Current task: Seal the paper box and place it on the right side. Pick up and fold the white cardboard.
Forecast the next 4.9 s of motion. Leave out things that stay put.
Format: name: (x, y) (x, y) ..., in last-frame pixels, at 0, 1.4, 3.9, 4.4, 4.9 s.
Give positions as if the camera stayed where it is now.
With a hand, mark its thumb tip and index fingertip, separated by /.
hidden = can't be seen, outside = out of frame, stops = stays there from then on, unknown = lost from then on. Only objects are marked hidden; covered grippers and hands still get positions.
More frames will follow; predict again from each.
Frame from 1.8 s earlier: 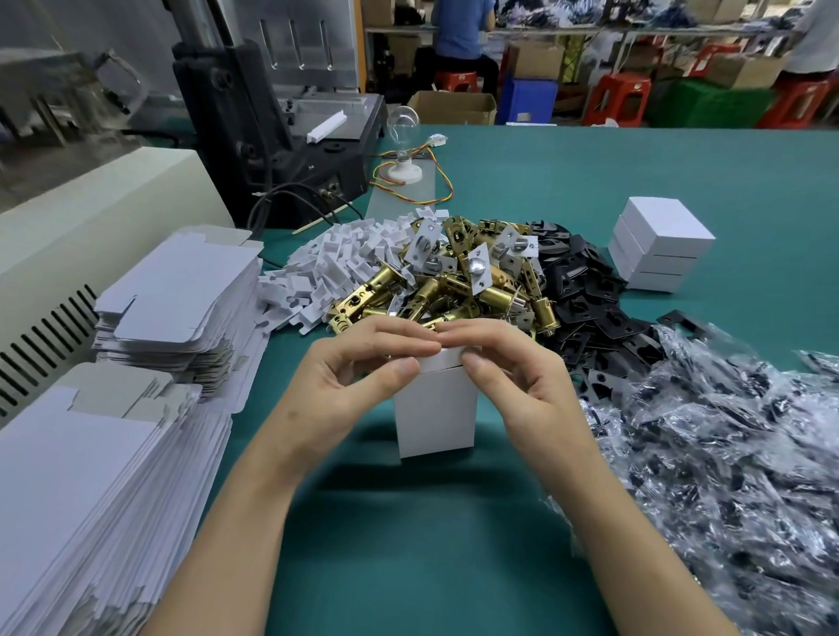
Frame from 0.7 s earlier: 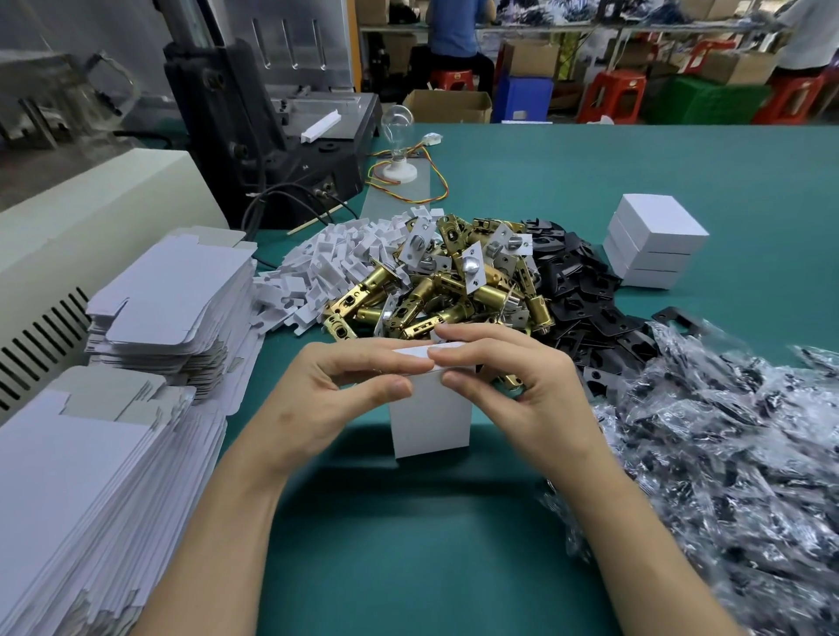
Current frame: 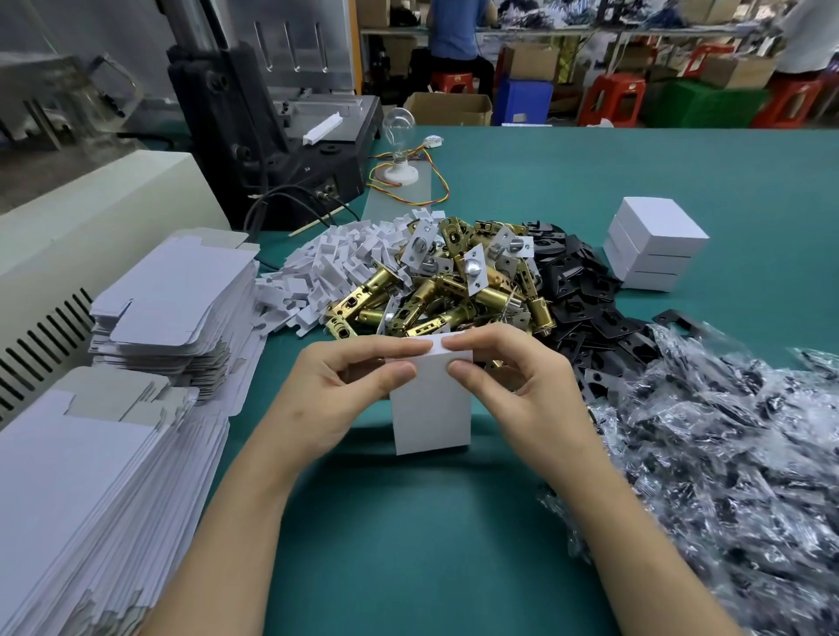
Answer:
white paper box: (431, 397) (671, 198) (671, 206) stops
white folding cardboard box: (176, 286) (176, 286) (176, 286) (170, 283) (211, 125)
left hand: (409, 366)/(430, 341) (397, 324)/(430, 327) unknown
right hand: (455, 366)/(448, 343) (656, 200)/(696, 194) unknown

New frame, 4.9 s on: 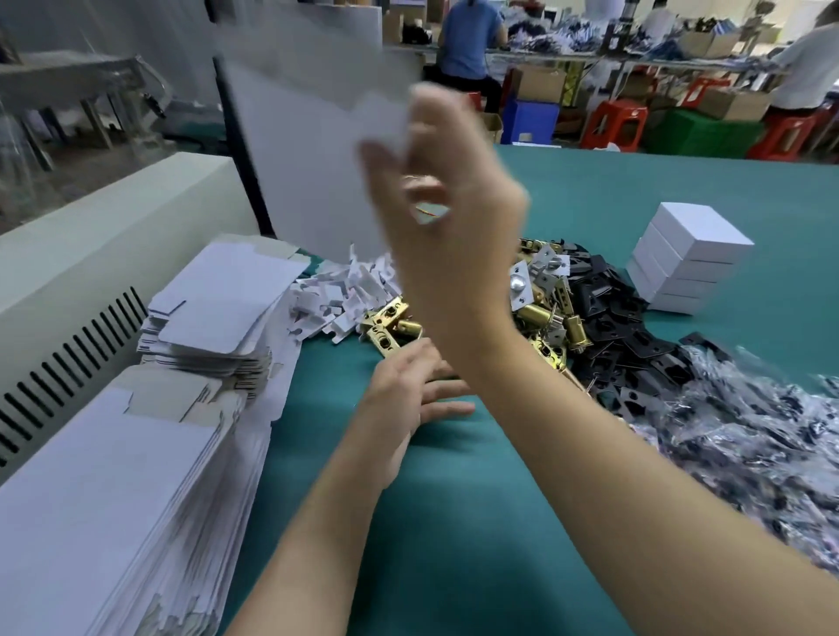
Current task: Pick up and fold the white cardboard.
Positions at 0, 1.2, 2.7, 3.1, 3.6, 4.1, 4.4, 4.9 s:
white folding cardboard box: (321, 138) (485, 419) (497, 390) (503, 376) (502, 385) (501, 429) (515, 444) (520, 463)
left hand: (418, 355)/(440, 349) (548, 401)/(511, 349) (486, 359)/(475, 336) (498, 371)/(457, 280) (486, 359)/(479, 301) (469, 345)/(485, 333) (471, 352)/(491, 320) (480, 353)/(498, 362)
right hand: (383, 144)/(388, 113) (527, 353)/(527, 340) (531, 349)/(520, 341) (543, 335)/(555, 277) (536, 340)/(541, 303) (522, 349)/(516, 355) (522, 346)/(524, 347) (514, 346)/(505, 356)

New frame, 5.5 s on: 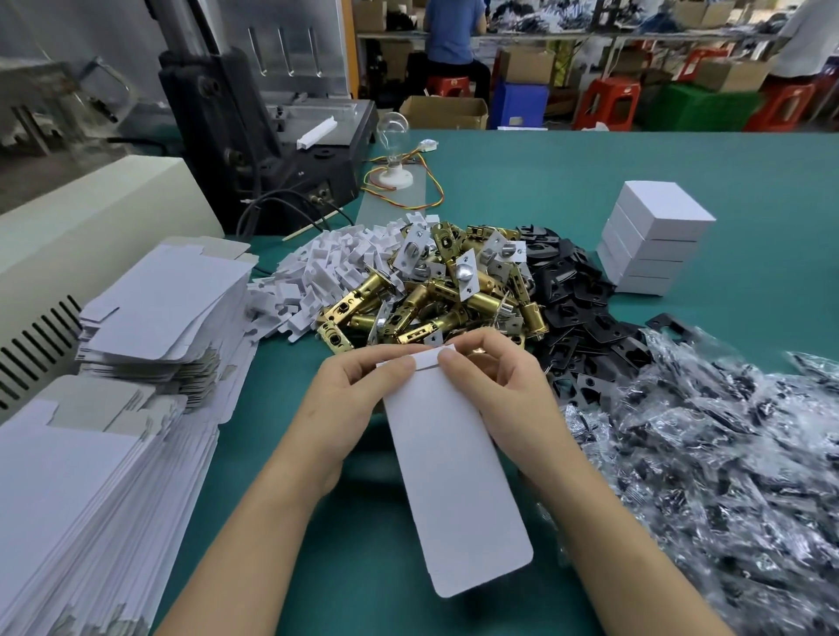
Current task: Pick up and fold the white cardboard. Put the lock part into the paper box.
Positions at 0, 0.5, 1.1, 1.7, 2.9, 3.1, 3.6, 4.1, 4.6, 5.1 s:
white folding cardboard box: (455, 466) (429, 465) (460, 473) (472, 449) (386, 352) (406, 362) (428, 394) (435, 400) stops
left hand: (411, 356)/(432, 347) (398, 354)/(420, 346) (414, 365)/(414, 379) (420, 354)/(440, 342) (369, 375)/(363, 386) (315, 302)/(392, 326) (432, 390)/(428, 363) (440, 405)/(433, 380) stops
right hand: (443, 352)/(441, 355) (434, 358)/(429, 345) (434, 360)/(427, 361) (467, 337)/(464, 349) (417, 394)/(421, 355) (426, 398)/(427, 363) (431, 388)/(430, 361) (491, 265)/(483, 267) (433, 280)/(445, 264) (473, 171)/(481, 186)

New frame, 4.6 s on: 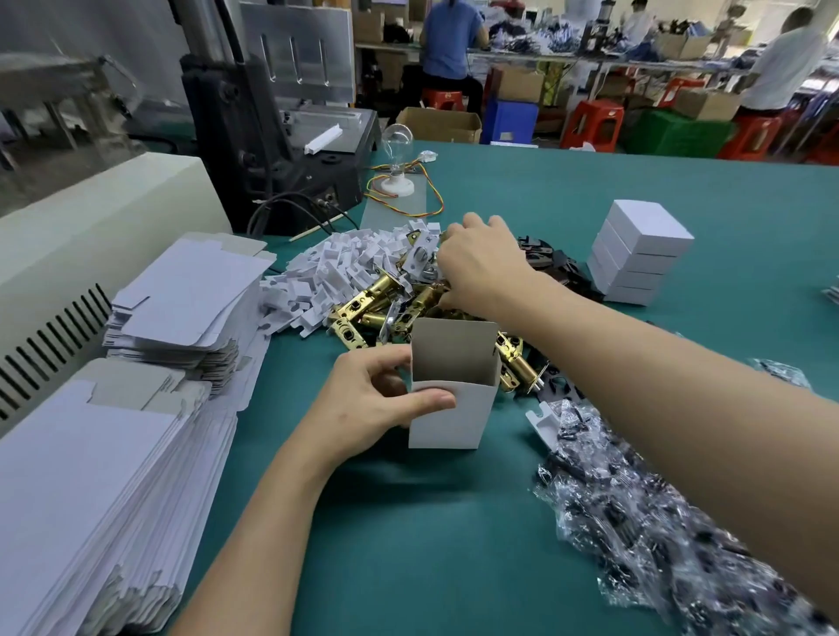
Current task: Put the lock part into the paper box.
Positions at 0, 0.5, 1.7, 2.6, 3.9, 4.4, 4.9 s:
brass door latch: hidden (504, 224) (475, 349) hidden hidden hidden hidden
small white plastic part: (543, 424) (543, 424) (543, 424) (543, 405) hidden hidden hidden
right hand: (442, 282)/(453, 269) (488, 185)/(493, 198) (469, 354)/(460, 335) (533, 386)/(536, 387) (558, 298)/(549, 300) (546, 389)/(588, 381) (537, 306)/(550, 296)

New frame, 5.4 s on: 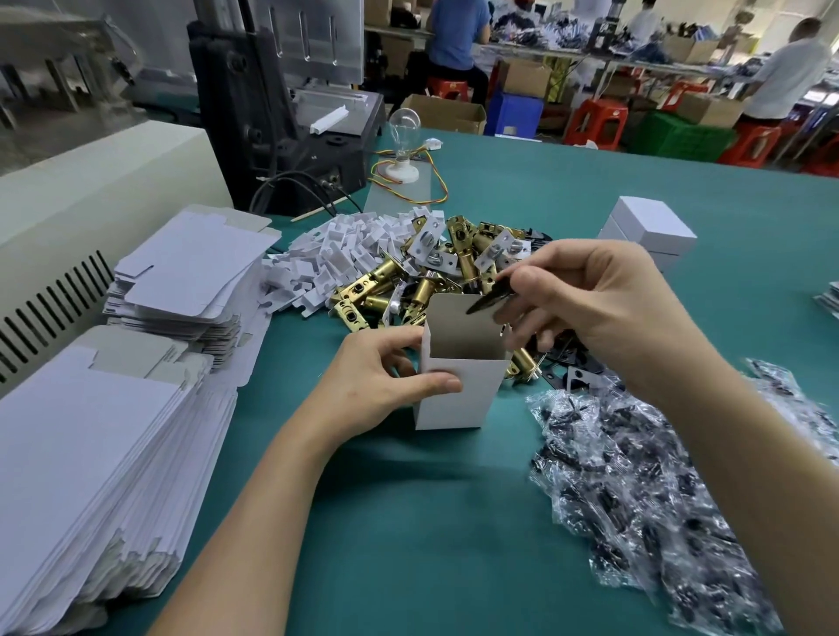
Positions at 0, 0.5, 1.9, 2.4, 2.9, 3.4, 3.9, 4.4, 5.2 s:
black strike plate: (492, 296) (472, 317) (440, 318) hidden hidden hidden hidden hidden hidden
small clear bag of screws: hidden hidden hidden hidden hidden hidden (549, 291) (438, 329) (451, 321)
left hand: (456, 380)/(456, 348) (457, 380)/(442, 361) (446, 342)/(452, 341) (452, 359)/(453, 334) (459, 385)/(453, 356) (455, 380)/(452, 352) (458, 374)/(453, 347) (453, 372)/(447, 350) (453, 363)/(448, 345)
right hand: (519, 278)/(506, 286) (478, 302)/(476, 297) (443, 312)/(442, 317) (524, 260)/(528, 254) (551, 411)/(552, 392) (558, 321)/(538, 313) (573, 275)/(572, 262) (466, 316)/(451, 309) (465, 293)/(444, 285)

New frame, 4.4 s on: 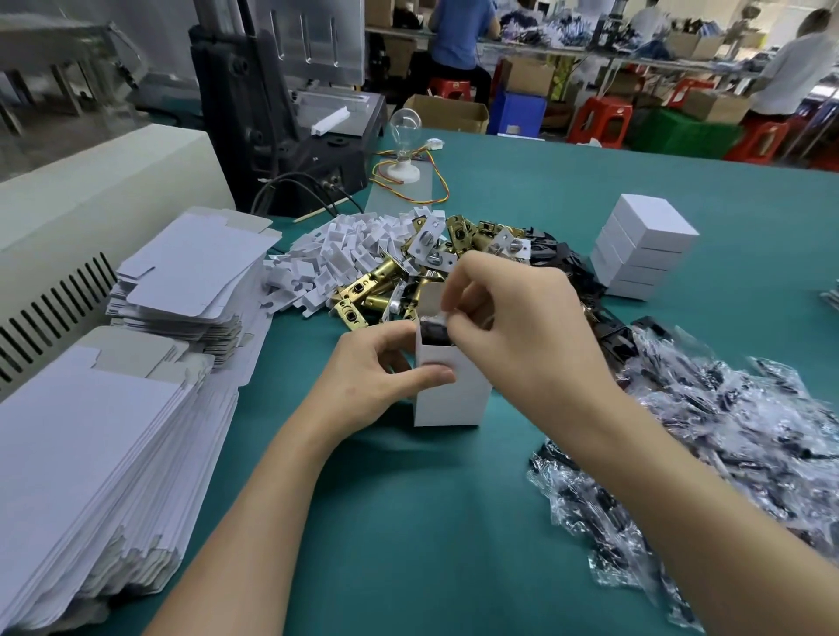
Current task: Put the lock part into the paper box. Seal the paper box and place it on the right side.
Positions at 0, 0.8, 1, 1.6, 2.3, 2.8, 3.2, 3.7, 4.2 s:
white folding cardboard box: (450, 370) (455, 365) (452, 365) (453, 356) (460, 364) (467, 373) stops
left hand: (452, 371)/(445, 349) (451, 362)/(447, 344) (452, 362)/(448, 341) (444, 345)/(424, 291) (433, 326)/(438, 340) (437, 341)/(461, 322) (454, 343)/(460, 337) (442, 337)/(457, 325) (436, 341)/(456, 327)
right hand: (463, 315)/(448, 308) (463, 292)/(442, 284) (454, 305)/(439, 300) (509, 290)/(502, 272) (503, 317)/(481, 339) (496, 341)/(486, 327) (515, 334)/(475, 329) (489, 325)/(477, 324) (488, 339)/(476, 327)

